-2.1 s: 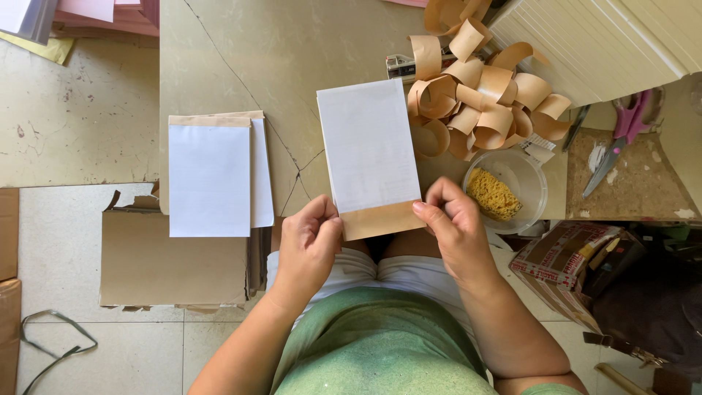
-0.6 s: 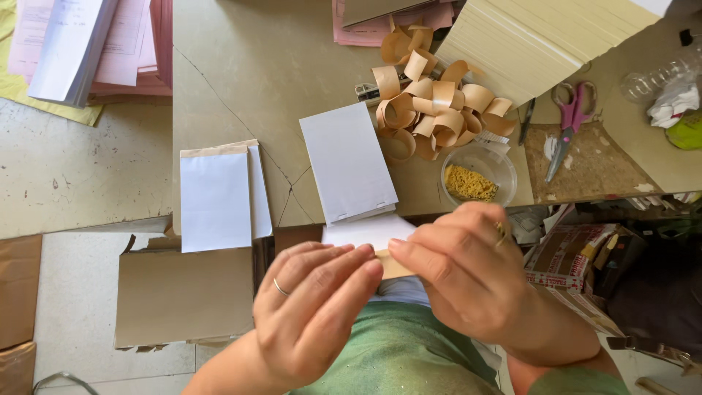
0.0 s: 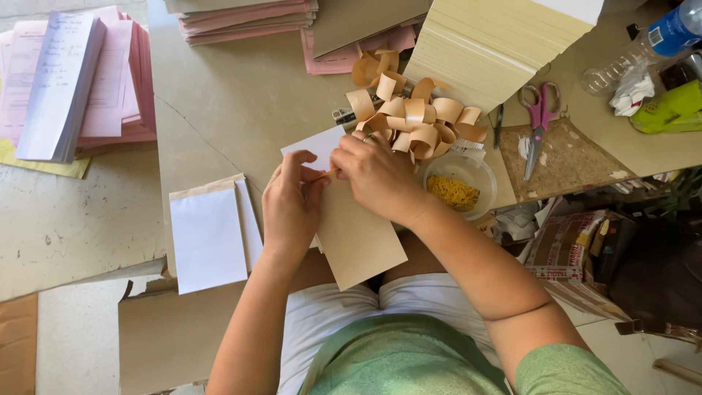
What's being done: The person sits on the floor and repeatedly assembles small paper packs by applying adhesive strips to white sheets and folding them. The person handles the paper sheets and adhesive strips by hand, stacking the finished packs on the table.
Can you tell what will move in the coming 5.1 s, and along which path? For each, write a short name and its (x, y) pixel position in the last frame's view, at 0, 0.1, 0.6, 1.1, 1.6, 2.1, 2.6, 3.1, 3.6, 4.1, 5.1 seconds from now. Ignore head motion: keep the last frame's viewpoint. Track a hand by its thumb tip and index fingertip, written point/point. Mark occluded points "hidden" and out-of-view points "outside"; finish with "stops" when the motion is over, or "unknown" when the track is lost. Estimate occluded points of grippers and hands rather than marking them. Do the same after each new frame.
white paper pad with cardboard back: (356, 230) (356, 228) (353, 226) (358, 229) (352, 218) (337, 225) (292, 252) (210, 234) (225, 228) stops
brown gummed paper strip: (331, 174) (333, 176) (342, 178) (338, 180) (335, 181) (363, 182) (354, 222) (195, 191) (203, 187) stops
brown gummed paper strip: hidden hidden hidden hidden hidden hidden hidden hidden (385, 244) (453, 182) (478, 181)
left hand: (326, 179)/(311, 163) (325, 179)/(317, 166) (338, 210)/(339, 191) (353, 223)/(355, 212) (399, 263)/(363, 205) (314, 285)/(320, 238) (238, 254)/(243, 245) (188, 275)/(170, 270) (392, 254)/(386, 233) (460, 227)/(451, 204) (462, 193)/(440, 201)
right hand: (335, 169)/(343, 173) (334, 169)/(344, 174) (346, 183)/(343, 184) (304, 192)/(319, 182) (364, 169)/(373, 163) (408, 182)/(396, 154) (348, 228)/(342, 200) (394, 178)/(383, 163) (391, 252)/(386, 255) (462, 174)/(462, 150) (494, 173)/(509, 142)

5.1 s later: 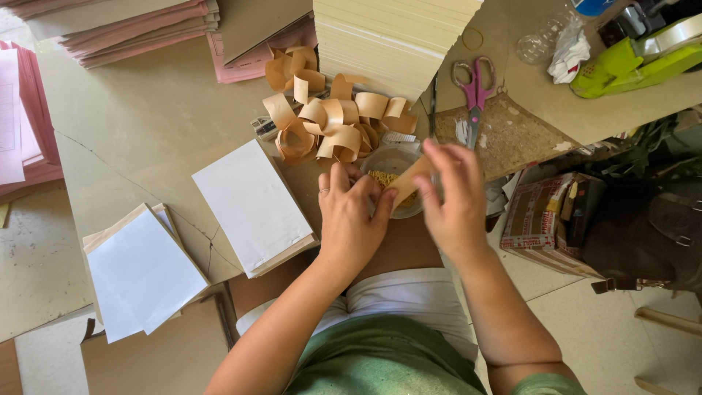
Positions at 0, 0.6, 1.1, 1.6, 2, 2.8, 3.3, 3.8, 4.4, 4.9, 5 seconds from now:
brown gummed paper strip: (406, 182) (376, 216) (375, 231) (332, 274) (294, 270) (288, 259) (288, 259) (289, 258) (289, 253) (295, 246) (296, 246)
left hand: (395, 195)/(373, 207) (372, 205)/(356, 213) (371, 226)/(353, 234) (321, 282)/(302, 289) (262, 283)/(263, 297) (255, 272)/(255, 293) (255, 271)/(253, 293) (258, 268)/(256, 288) (268, 252)/(249, 283) (318, 269)/(283, 246) (286, 251)/(284, 253)
right hand: (419, 172)/(427, 138) (379, 210)/(370, 187) (380, 219)/(364, 192) (342, 268)/(355, 265) (317, 245)/(330, 258) (314, 232)/(332, 247) (314, 233)/(333, 247) (308, 229)/(326, 246) (288, 235)/(310, 198) (328, 227)/(317, 209) (342, 246)/(304, 225)

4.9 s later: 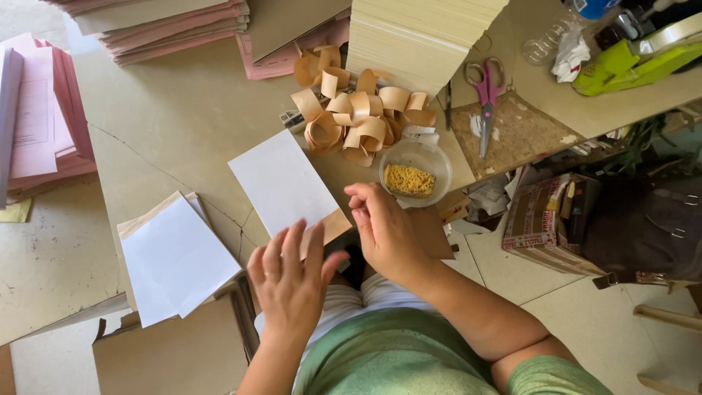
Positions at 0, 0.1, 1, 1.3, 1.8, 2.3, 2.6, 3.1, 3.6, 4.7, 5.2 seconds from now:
white paper pad with cardboard back: (285, 191) (285, 191) (317, 294) (316, 239) (315, 240) (316, 246) (314, 240) (312, 237) (309, 233) (163, 255) (172, 259)
brown gummed paper strip: (328, 228) (329, 228) (315, 284) hidden hidden hidden (289, 194) (290, 192) (291, 190) (180, 190) (146, 215)
left hand: (350, 250)/(317, 228) (321, 232)/(319, 234) (287, 314)/(295, 313) (282, 192)/(269, 191) (280, 191)/(280, 204) (296, 206)/(290, 198) (334, 234)/(326, 211) (353, 252)/(344, 225) (341, 247)/(346, 219) (93, 304)/(80, 287) (155, 318)/(129, 316)
right hand: (360, 209)/(349, 192) (374, 227)/(339, 206) (347, 271)/(319, 272) (303, 180)/(301, 187) (301, 181)/(303, 188) (306, 206)/(299, 194) (318, 182)/(310, 171) (264, 203)/(277, 191) (315, 178)/(320, 171) (355, 160)/(350, 155) (385, 170)/(378, 166)

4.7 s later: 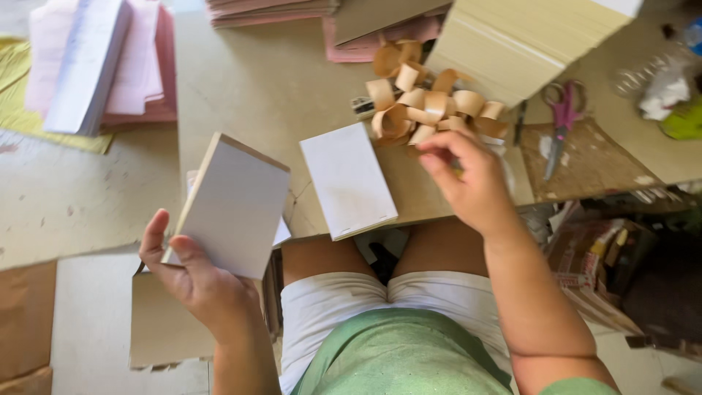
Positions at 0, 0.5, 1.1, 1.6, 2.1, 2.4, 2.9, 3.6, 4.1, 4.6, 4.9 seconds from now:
brown gummed paper strip: (254, 153) (214, 171) stops
brown gummed paper strip: hidden hidden (443, 194) (488, 167) (523, 153) (509, 179) (456, 203) (436, 226) (376, 242) (365, 237) (364, 237)
left hand: (175, 237)/(162, 221) (215, 264)/(195, 256) (434, 244)/(456, 238) (495, 228)/(480, 180) (521, 231)/(510, 162) (491, 184)/(477, 182) (458, 194)/(439, 194) (422, 237)/(408, 233) (347, 248)/(339, 263) (338, 241)/(332, 258) (335, 239)/(331, 258)
right hand: (425, 156)/(422, 150) (443, 174)/(438, 168) (457, 183)/(456, 176) (487, 166)/(484, 151) (530, 154)/(523, 138) (534, 166)/(541, 148) (445, 217)/(469, 173) (423, 259)/(425, 198) (406, 229)/(406, 237) (393, 218)/(400, 232) (392, 221)/(401, 234)

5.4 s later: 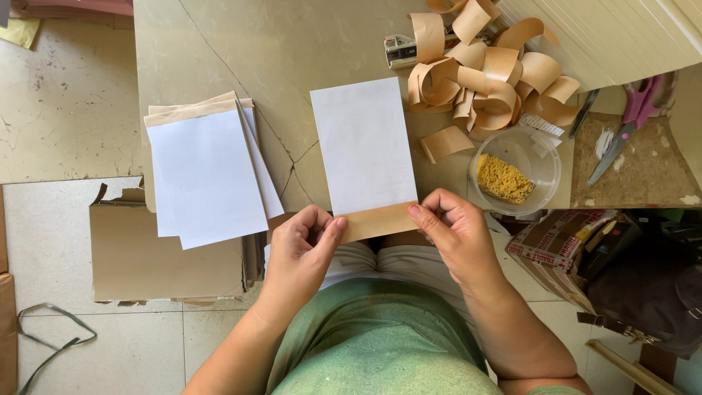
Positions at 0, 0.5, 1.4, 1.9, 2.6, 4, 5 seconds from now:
white paper pad with cardboard back: (363, 149) (363, 149) (363, 149) (363, 149) (376, 167) (382, 207) (382, 198)
brown gummed paper strip: (376, 222) (378, 221) (376, 216) (383, 220) hidden hidden (365, 146)
left hand: (342, 219)/(334, 242) (343, 219)/(335, 242) (364, 207)/(328, 222) (360, 234)/(327, 210) (380, 261)/(391, 248) (366, 140)/(367, 141) (395, 204)/(401, 184)
right hand: (411, 207)/(420, 223) (413, 205)/(420, 222) (375, 198)/(422, 175) (460, 205)/(459, 178) (406, 248)/(403, 240) (383, 138)/(385, 144) (388, 141)/(400, 133)

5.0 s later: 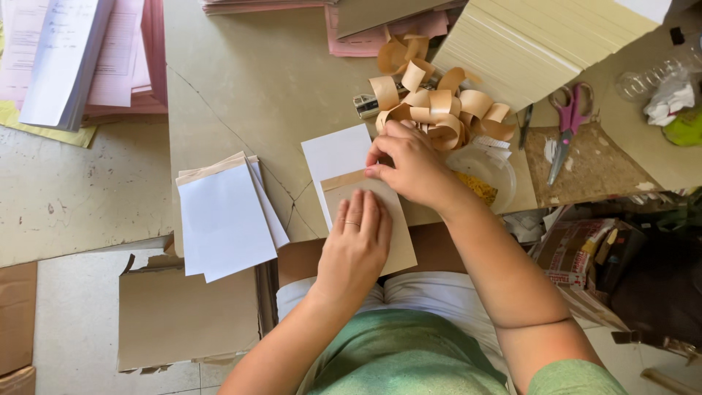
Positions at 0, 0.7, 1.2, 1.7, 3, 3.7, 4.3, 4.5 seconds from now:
white paper pad with cardboard back: (226, 217) (226, 217) (226, 217) (226, 217) (230, 216) (244, 210) stops
white paper pad with cardboard back: (371, 223) (367, 215) (358, 219) (256, 237) (177, 249) (209, 230) (204, 216) (178, 227)
brown gummed paper strip: (211, 169) (211, 169) (211, 169) (211, 169) (199, 172) (224, 160) stops
brown gummed paper strip: (347, 179) (354, 176) (379, 182) (292, 185) (145, 206) (177, 187) (183, 171) (152, 181)
left hand: (377, 220)/(380, 203) (414, 258)/(391, 206) (354, 262)/(364, 233) (192, 266)/(197, 240) (142, 294)/(116, 301) (199, 265)/(171, 277) (191, 258)/(163, 266) (177, 269)/(149, 282)
right hand: (366, 174)/(374, 166) (388, 167)/(391, 164) (416, 183)/(406, 156) (356, 244)/(335, 206) (237, 200)/(225, 171) (359, 168)/(360, 148) (400, 185)/(403, 186) (407, 186)/(408, 182)

